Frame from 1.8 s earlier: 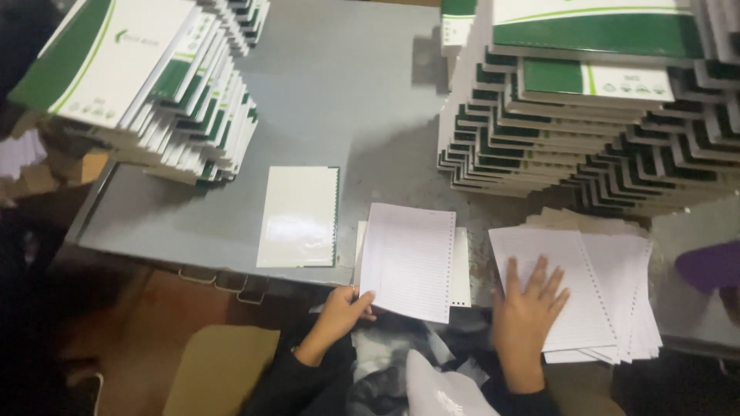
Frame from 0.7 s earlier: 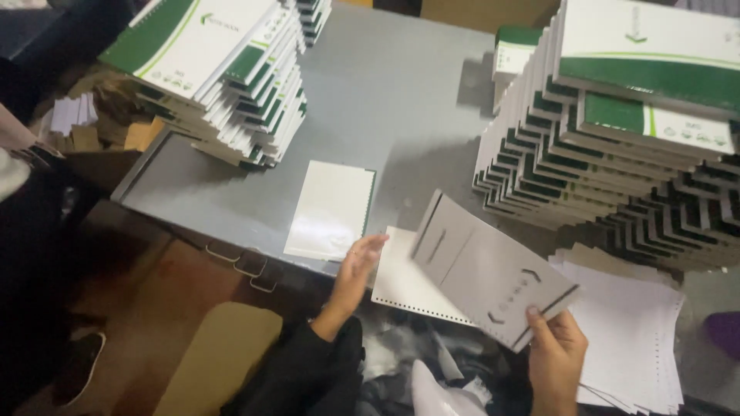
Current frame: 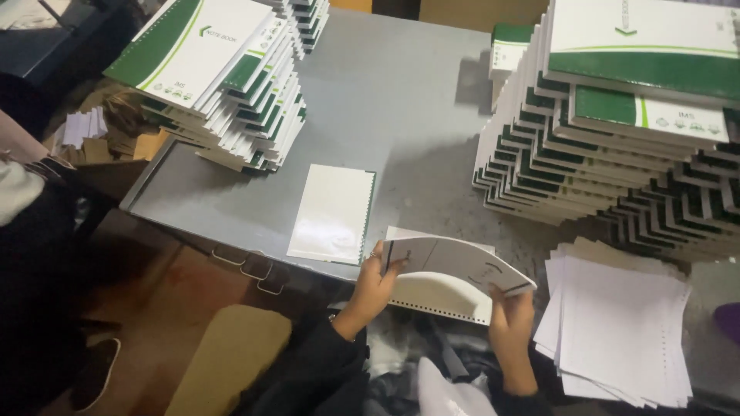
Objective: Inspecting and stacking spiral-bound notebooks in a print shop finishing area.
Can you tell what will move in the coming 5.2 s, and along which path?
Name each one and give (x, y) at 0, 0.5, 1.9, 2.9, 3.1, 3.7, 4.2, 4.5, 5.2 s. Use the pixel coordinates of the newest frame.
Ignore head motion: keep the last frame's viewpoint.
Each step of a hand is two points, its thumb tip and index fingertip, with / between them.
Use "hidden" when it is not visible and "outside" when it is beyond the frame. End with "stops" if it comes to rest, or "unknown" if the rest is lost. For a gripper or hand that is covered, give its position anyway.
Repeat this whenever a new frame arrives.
block of punched pages with printed title page: (457, 261) (451, 279) (452, 257) (453, 258) (451, 274) (453, 276) (453, 284) (445, 264) (439, 273)
left hand: (404, 259)/(399, 246) (396, 269)/(405, 256) (395, 261)/(391, 247) (392, 262)/(386, 249) (387, 264)/(385, 258) (399, 264)/(404, 247) (386, 271)/(397, 252) (391, 263)/(383, 250) (392, 260)/(384, 252)
right hand: (492, 289)/(504, 275) (484, 293)/(486, 271) (500, 297)/(509, 281) (491, 292)/(504, 276) (499, 298)/(505, 281) (492, 297)/(493, 286) (496, 294)/(499, 279) (493, 296)/(503, 282) (490, 298)/(498, 289)

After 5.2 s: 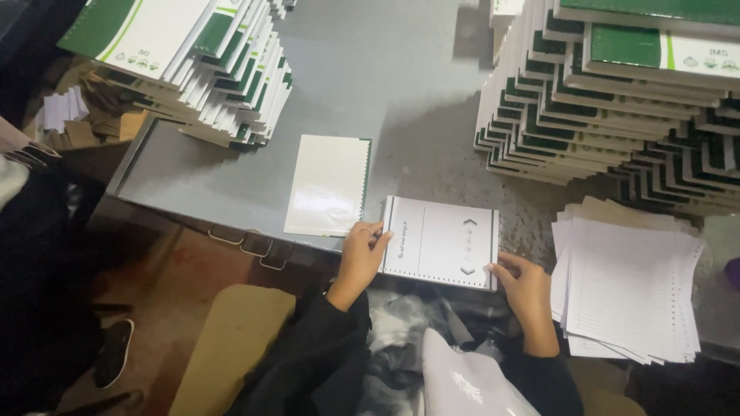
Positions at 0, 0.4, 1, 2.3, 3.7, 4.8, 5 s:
block of punched pages with printed title page: (439, 243) (440, 243) (441, 242) (441, 244) (457, 243) hidden hidden
green and white notebook front cover: (327, 186) (327, 186) (327, 186) (327, 186) (380, 203) (443, 228) (441, 230)
left hand: (390, 232)/(382, 223) (389, 231)/(381, 225) (396, 266)/(380, 235) (387, 279)/(380, 246) (340, 262)/(343, 242) (395, 242)/(381, 216) (396, 245)/(380, 220)
right hand: (492, 266)/(500, 256) (498, 265)/(501, 258) (488, 288)/(500, 264) (489, 298)/(500, 271) (398, 324)/(403, 287) (482, 244)/(506, 227) (483, 244)/(507, 226)

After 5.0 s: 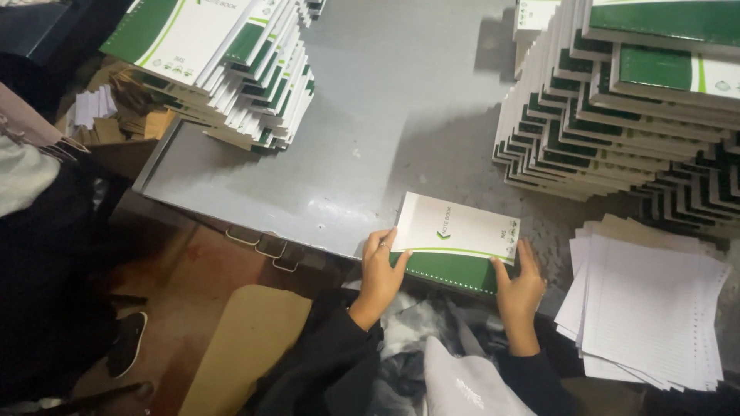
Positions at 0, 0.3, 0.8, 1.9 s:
green and white notebook front cover: (454, 243) (457, 245) (451, 272) (459, 267)
left hand: (408, 255)/(394, 229) (398, 256)/(390, 236) (378, 277)/(379, 273) (393, 261)/(382, 235)
right hand: (495, 259)/(521, 242) (513, 273)/(537, 254) (512, 312)/(533, 297) (505, 284)/(513, 281)

